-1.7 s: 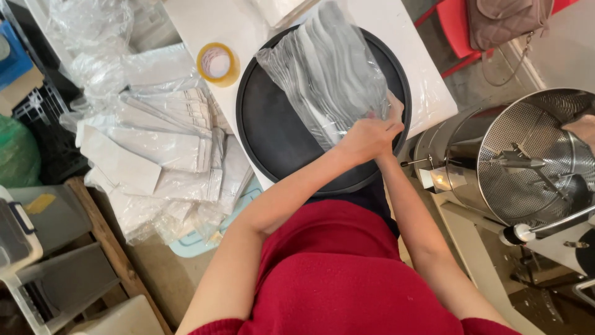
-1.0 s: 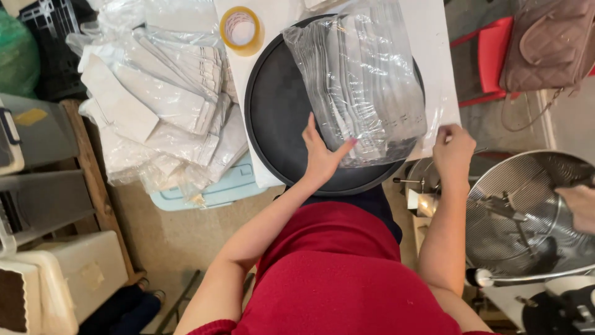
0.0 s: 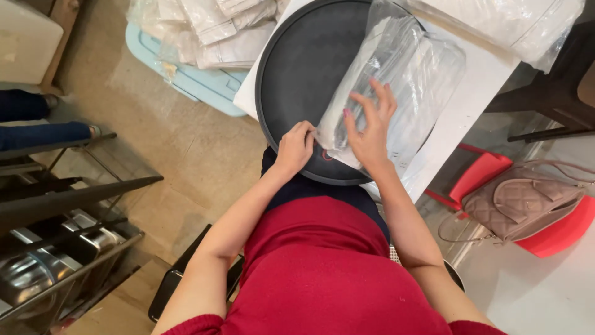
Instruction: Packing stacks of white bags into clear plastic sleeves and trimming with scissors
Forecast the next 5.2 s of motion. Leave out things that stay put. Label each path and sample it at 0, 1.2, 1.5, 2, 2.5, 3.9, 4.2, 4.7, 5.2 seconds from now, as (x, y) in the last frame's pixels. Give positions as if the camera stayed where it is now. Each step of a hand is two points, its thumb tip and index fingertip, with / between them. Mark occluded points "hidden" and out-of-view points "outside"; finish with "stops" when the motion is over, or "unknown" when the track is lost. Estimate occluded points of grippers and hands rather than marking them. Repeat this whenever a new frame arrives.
clear plastic pack of fanned white bags: (390, 93) (391, 106) stops
clear plastic pack of stacked white bags: (208, 19) (208, 19) (208, 19) (208, 19) (208, 19) outside outside outside outside
left hand: (310, 133)/(313, 132) outside/(198, 9) outside outside outside outside outside outside outside
right hand: (344, 110)/(350, 95) (294, 68)/(278, 52) (280, 54)/(267, 36) (258, 29)/(253, 13) (248, 27)/(243, 16) (242, 22)/(238, 14) (244, 23)/(240, 14) (242, 22)/(239, 12) (248, 26)/(243, 19)

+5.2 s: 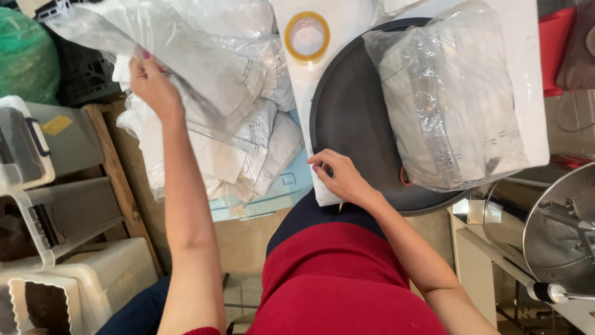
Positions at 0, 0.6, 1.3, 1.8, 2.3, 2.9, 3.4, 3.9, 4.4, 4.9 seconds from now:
clear plastic pack of stacked white bags: (191, 65) (339, 145) (449, 142) (473, 138) (430, 127) (435, 127) (446, 138) (446, 138) (445, 135) (441, 131)
red-handled scissors: (404, 176) hidden hidden hidden (421, 194) (460, 231) (533, 277) (542, 240) (555, 162) (570, 141)
left hand: (152, 57)/(159, 73) (235, 106)/(239, 116) (453, 44)/(432, 55) (472, 123)/(477, 104) (422, 192)/(451, 190) (424, 194)/(448, 183) (526, 251)/(536, 240) (559, 250)/(557, 223) (483, 161)/(481, 167) (472, 158)/(469, 161)
right hand: (317, 168)/(308, 165) (409, 180)/(440, 135) (440, 206)/(444, 189) (430, 196)/(429, 182) (416, 192)/(421, 190) (465, 243)/(474, 248) (556, 317)/(566, 323) (513, 256)/(526, 248) (506, 182)/(523, 181) (520, 150)/(545, 160)

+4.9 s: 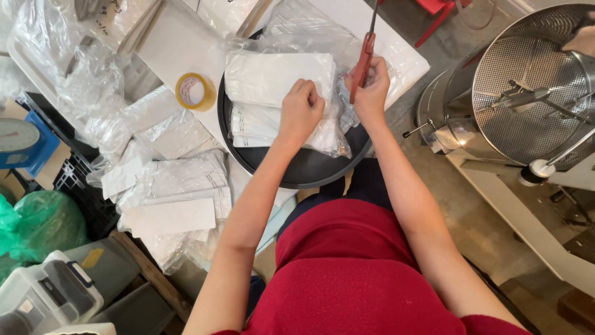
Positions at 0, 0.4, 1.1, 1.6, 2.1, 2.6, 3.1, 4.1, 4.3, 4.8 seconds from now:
clear plastic pack of stacked white bags: (279, 96) (282, 91) (292, 90) (291, 91) (289, 92) (287, 92) (286, 95) (290, 92) stops
red-handled scissors: (367, 47) (384, 40) (341, 44) (350, 38) (340, 61) (341, 62) (341, 68) (365, 127) (363, 125) (370, 125)
left hand: (318, 100)/(313, 103) (335, 69)/(341, 67) (335, 67)/(325, 66) (352, 78)/(341, 60) (334, 98)/(332, 98) (333, 94)/(329, 98) (329, 96)/(331, 98) (331, 93)/(336, 90) stops
right hand: (344, 74)/(362, 70) (362, 75)/(377, 70) (335, 78)/(350, 62) (346, 67)/(359, 55) (335, 90)/(346, 75) (332, 87)/(346, 77) (341, 90)/(354, 79) (376, 138)/(367, 159) (373, 135)/(361, 159) (386, 132)/(369, 157)

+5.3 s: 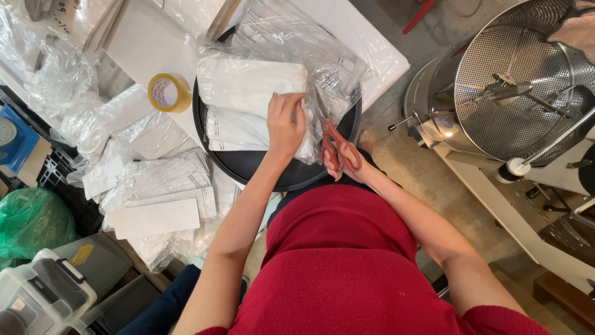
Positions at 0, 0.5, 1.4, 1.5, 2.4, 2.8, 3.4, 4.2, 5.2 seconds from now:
clear plastic pack of stacked white bags: (254, 100) (254, 99) (253, 101) (252, 101) (250, 103) (248, 105) (249, 104) (244, 103) (238, 97)
red-handled scissors: (329, 130) (327, 128) (341, 134) (350, 116) (327, 56) (320, 56) (356, 41) (342, 54) (325, 36)
left hand: (298, 101)/(305, 96) (298, 100)/(306, 95) (295, 101)/(306, 101) (299, 101)/(306, 101) (290, 101)/(295, 97) (296, 105)/(291, 97) (325, 114)/(309, 106) (317, 121)/(308, 119) (292, 120)/(292, 120)
right hand: (341, 136)/(322, 158) (330, 142)/(326, 157) (336, 152)/(333, 153) (331, 137)/(337, 131) (318, 85)/(330, 77) (296, 94)/(313, 83) (326, 81)/(342, 72) (315, 96)/(331, 87) (301, 86)/(311, 73)

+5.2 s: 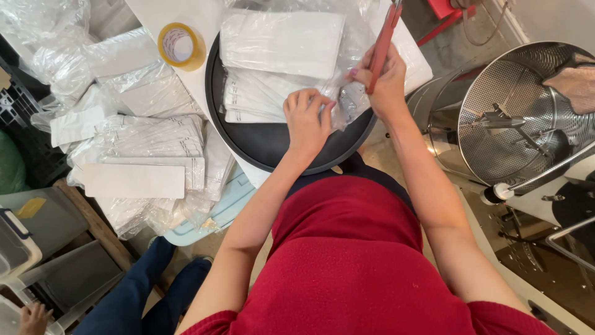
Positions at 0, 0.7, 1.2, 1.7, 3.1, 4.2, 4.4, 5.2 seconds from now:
clear plastic pack of stacked white bags: (281, 67) (288, 64) (289, 62) (287, 64) (287, 55) (283, 54) (282, 57) (281, 62)
red-handled scissors: (390, 23) (420, 58) (400, 58) (369, 61) (357, 65) (369, 63) (373, 66) (376, 71)
left hand: (331, 104)/(330, 103) (348, 88)/(350, 83) (345, 81)/(345, 79) (336, 92)/(329, 93) (332, 94)/(328, 88) (324, 98)/(323, 92) (321, 102)/(323, 92) (325, 102)/(322, 97)
right hand: (350, 70)/(365, 59) (393, 92)/(390, 88) (365, 92)/(381, 86) (346, 101)/(358, 87) (334, 102)/(349, 90) (342, 100)/(356, 92) (343, 102)/(358, 95) (347, 111)/(361, 103)

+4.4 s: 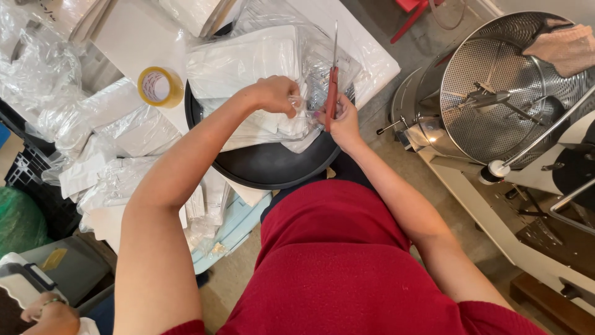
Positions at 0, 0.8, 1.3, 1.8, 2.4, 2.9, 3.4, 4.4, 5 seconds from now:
red-handled scissors: (334, 74) (335, 79) (332, 143) (326, 142) (317, 141) (312, 135) (323, 140) (300, 161) (302, 162)
right hand: (313, 113)/(326, 103) (316, 120)/(329, 111) (355, 150)/(339, 176) (344, 152)/(331, 174) (334, 145)/(317, 169) (325, 141)/(309, 165) (340, 148)/(327, 171) (317, 156)/(320, 151) (308, 120)/(312, 127)

